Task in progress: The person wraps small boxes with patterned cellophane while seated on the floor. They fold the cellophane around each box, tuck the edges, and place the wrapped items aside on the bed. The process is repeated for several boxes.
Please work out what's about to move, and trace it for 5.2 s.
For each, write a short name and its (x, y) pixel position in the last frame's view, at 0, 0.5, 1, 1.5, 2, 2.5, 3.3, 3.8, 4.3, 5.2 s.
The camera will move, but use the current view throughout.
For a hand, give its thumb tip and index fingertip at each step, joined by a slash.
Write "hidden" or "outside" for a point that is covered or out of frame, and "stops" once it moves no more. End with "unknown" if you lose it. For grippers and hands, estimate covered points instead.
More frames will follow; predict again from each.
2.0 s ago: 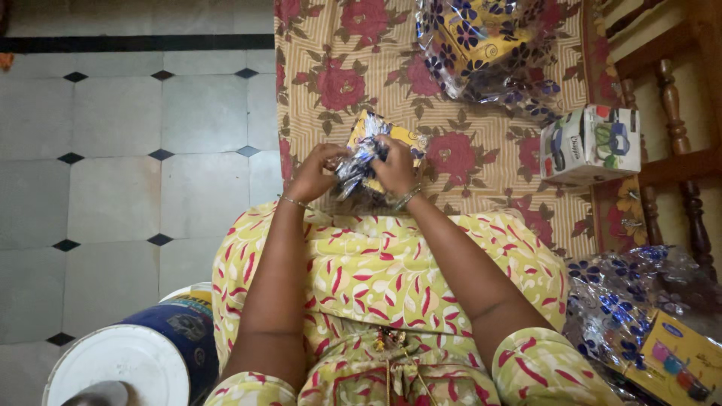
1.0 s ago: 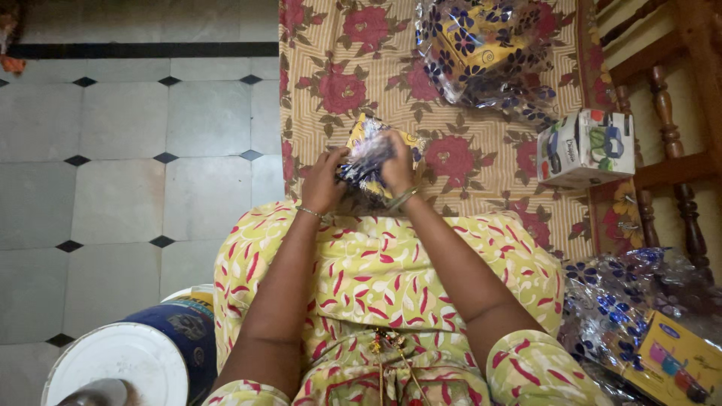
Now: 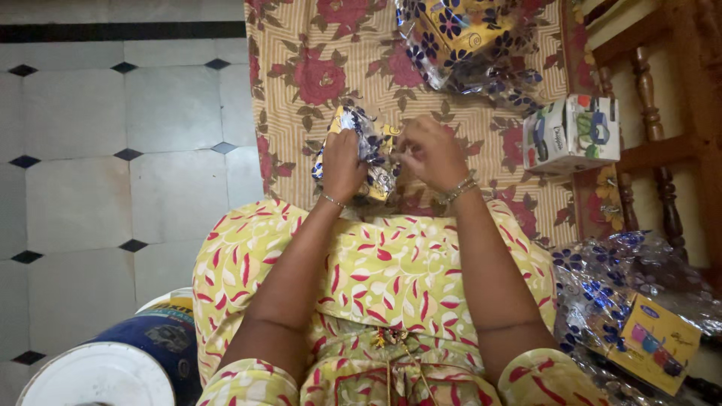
cellophane-wrapped yellow box: (361, 156) (366, 158) (368, 156) (368, 157) (374, 156) (371, 154) (372, 156) (374, 155) (378, 151) (375, 159)
left hand: (360, 161)/(356, 141) (364, 156)/(364, 141) (370, 148)/(364, 140) (366, 152)/(360, 145) (368, 160)/(361, 146) (369, 159)/(366, 148) (357, 164)/(345, 139) (366, 171)/(363, 171) (346, 149)/(336, 149) (342, 157)/(335, 155)
right hand: (389, 161)/(397, 143) (376, 166)/(371, 158) (378, 173)/(370, 166) (371, 177)/(361, 170) (372, 185)/(375, 178) (412, 143)/(414, 141) (364, 172)/(376, 117) (363, 156)/(377, 136) (359, 164)/(377, 146) (390, 160)/(395, 128)

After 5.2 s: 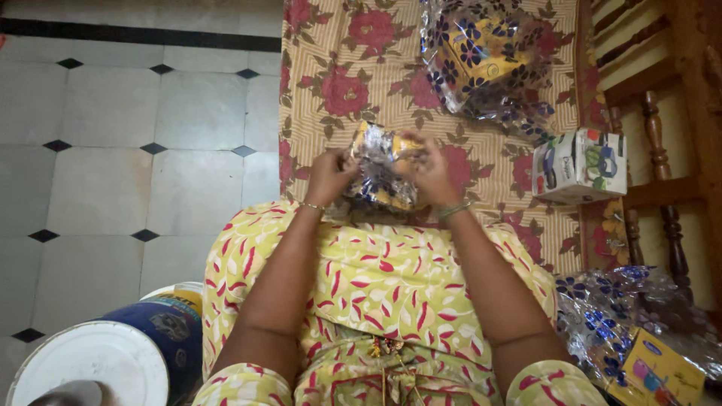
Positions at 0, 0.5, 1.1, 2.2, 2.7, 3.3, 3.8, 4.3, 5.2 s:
cellophane-wrapped yellow box: (384, 167) (386, 166) (393, 159) (387, 163) (389, 158) (465, 131) (647, 385) hidden hidden
left hand: (352, 163)/(345, 161) (356, 149)/(355, 152) (350, 169)/(345, 163) (349, 138)/(349, 128) (348, 164)/(349, 158) (351, 144)/(356, 146) (387, 234)/(376, 175) (386, 240)/(372, 177) (439, 159)/(423, 119)
right hand: (398, 168)/(405, 138) (430, 137)/(428, 124) (444, 134)/(448, 124) (411, 191)/(411, 184) (430, 154)/(430, 148) (513, 158)/(501, 147) (679, 391)/(670, 375) (614, 178)/(636, 162) (550, 117)/(547, 112)

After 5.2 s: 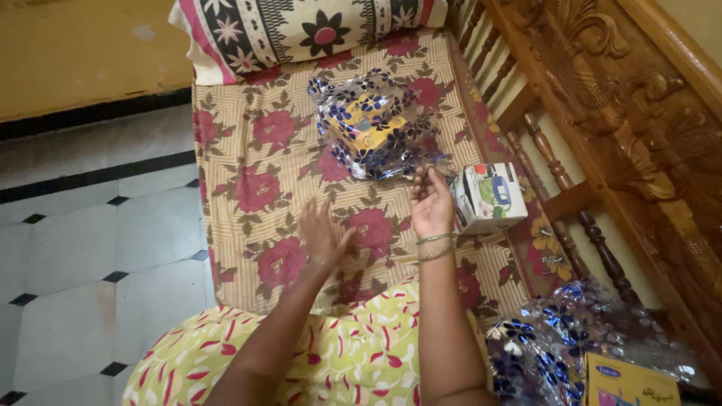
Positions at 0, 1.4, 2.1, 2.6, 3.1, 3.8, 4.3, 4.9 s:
yellow soup bowl box: (365, 124) (365, 124) (365, 124) (365, 124) (365, 124) (365, 124) (357, 146) (370, 149)
blue-flowered cellophane sheet: (372, 126) (326, 232) (326, 233) (322, 239) (300, 238) (275, 230) (292, 226) (277, 225)
left hand: (354, 228)/(326, 197) (273, 249)/(262, 233) (325, 289)/(312, 258) (314, 281)/(314, 254) (135, 263)/(117, 246) (198, 226)/(151, 216) (208, 221)/(197, 211) (217, 226)/(194, 221)
right hand: (432, 171)/(429, 167) (348, 224)/(355, 240) (367, 241)/(387, 251) (324, 255)/(319, 243) (342, 260)/(337, 229) (334, 273)/(330, 237) (364, 161)/(376, 131) (384, 167)/(407, 118)

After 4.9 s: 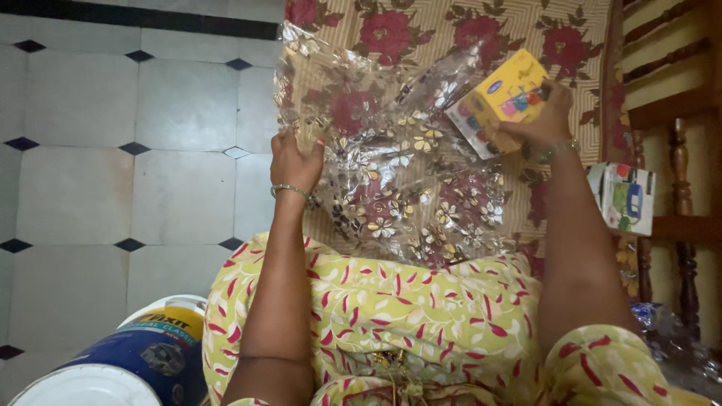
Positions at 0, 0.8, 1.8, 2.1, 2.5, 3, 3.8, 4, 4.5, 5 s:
yellow soup bowl box: (502, 101) (423, 169) (443, 175) (443, 175) (443, 175) (443, 175) (443, 175) (443, 175) (430, 171) (430, 162)
blue-flowered cellophane sheet: (384, 158) (406, 161) (406, 171) (404, 168) (414, 163) (428, 166) (423, 174) (420, 172) (421, 164) (448, 152)
left hand: (321, 141)/(291, 128) (328, 153)/(306, 124) (331, 160)/(316, 145) (322, 162)/(310, 166) (316, 127)/(313, 128) (304, 126)/(302, 122) (280, 140)/(280, 127) (291, 186)/(275, 164) (350, 223)/(355, 191) (389, 177)/(398, 152)
right hand: (500, 125)/(549, 77) (430, 177)/(472, 153) (500, 164)/(511, 159) (507, 159)/(510, 159) (524, 194)/(530, 192) (548, 194)/(554, 190) (526, 200)/(546, 177) (526, 193)/(544, 172) (415, 210)/(423, 176) (417, 201)/(418, 178)

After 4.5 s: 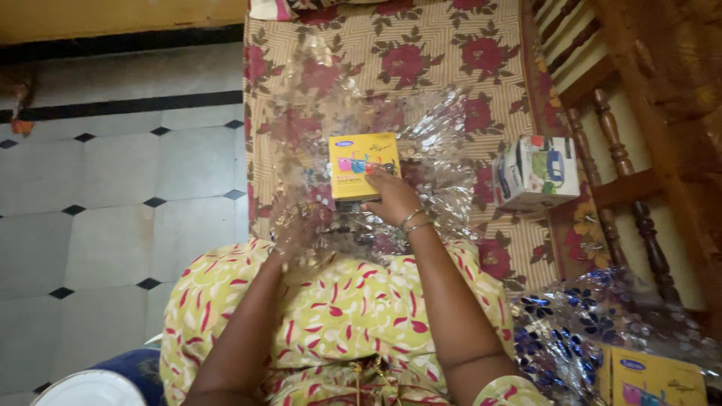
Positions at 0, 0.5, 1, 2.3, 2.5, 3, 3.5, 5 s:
yellow soup bowl box: (364, 168) (365, 161) (358, 160) (360, 157) (365, 151) (368, 155) (364, 154) (358, 156)
blue-flowered cellophane sheet: (372, 169) (386, 152) (389, 150) (380, 156) (386, 153) (390, 161) (380, 156) (359, 143)
left hand: (316, 231)/(318, 203) (339, 182)/(341, 159) (355, 163)/(353, 156) (365, 165)/(362, 139) (370, 170)/(370, 134) (364, 142)/(361, 143) (364, 143)/(360, 143) (376, 158)/(374, 149)
right hand: (366, 207)/(368, 177) (366, 199)/(365, 180) (401, 156)/(401, 148) (384, 163)/(379, 151) (381, 166)/(377, 155) (460, 187)/(473, 174) (438, 173)/(447, 181) (372, 177)/(393, 131)

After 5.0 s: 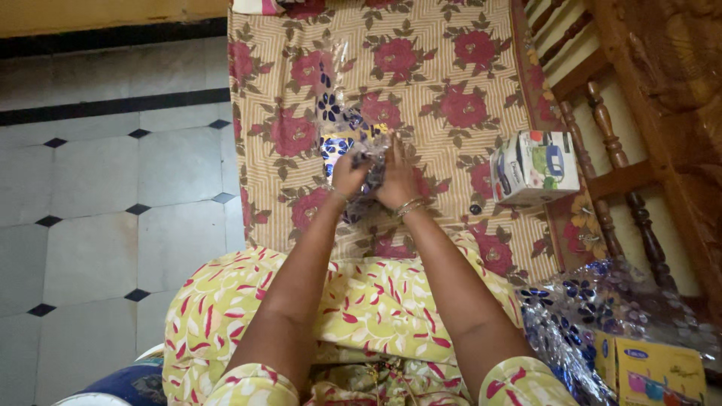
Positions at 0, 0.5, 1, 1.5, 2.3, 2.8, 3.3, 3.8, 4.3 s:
yellow soup bowl box: (355, 160) (348, 156) (349, 155) (351, 161) (368, 171) (376, 170) (367, 169) (316, 211) (331, 208)
blue-flowered cellophane sheet: (355, 147) (354, 142) (352, 144) (357, 152) (374, 166) (384, 172) (377, 175) (324, 220) (338, 217)
left hand: (373, 161)/(371, 152) (377, 162)/(370, 147) (392, 175)/(375, 151) (298, 108)/(261, 82) (382, 194)/(369, 148) (380, 168)/(374, 146) (372, 162)/(363, 146) (322, 209)/(325, 195) (337, 211)/(342, 193)
right hand: (370, 181)/(391, 134) (377, 191)/(383, 176) (377, 168)/(378, 154) (382, 194)/(380, 184) (380, 165)/(385, 149) (372, 160)/(375, 160) (410, 128)/(408, 123) (346, 216)/(348, 193) (368, 192)/(364, 186)

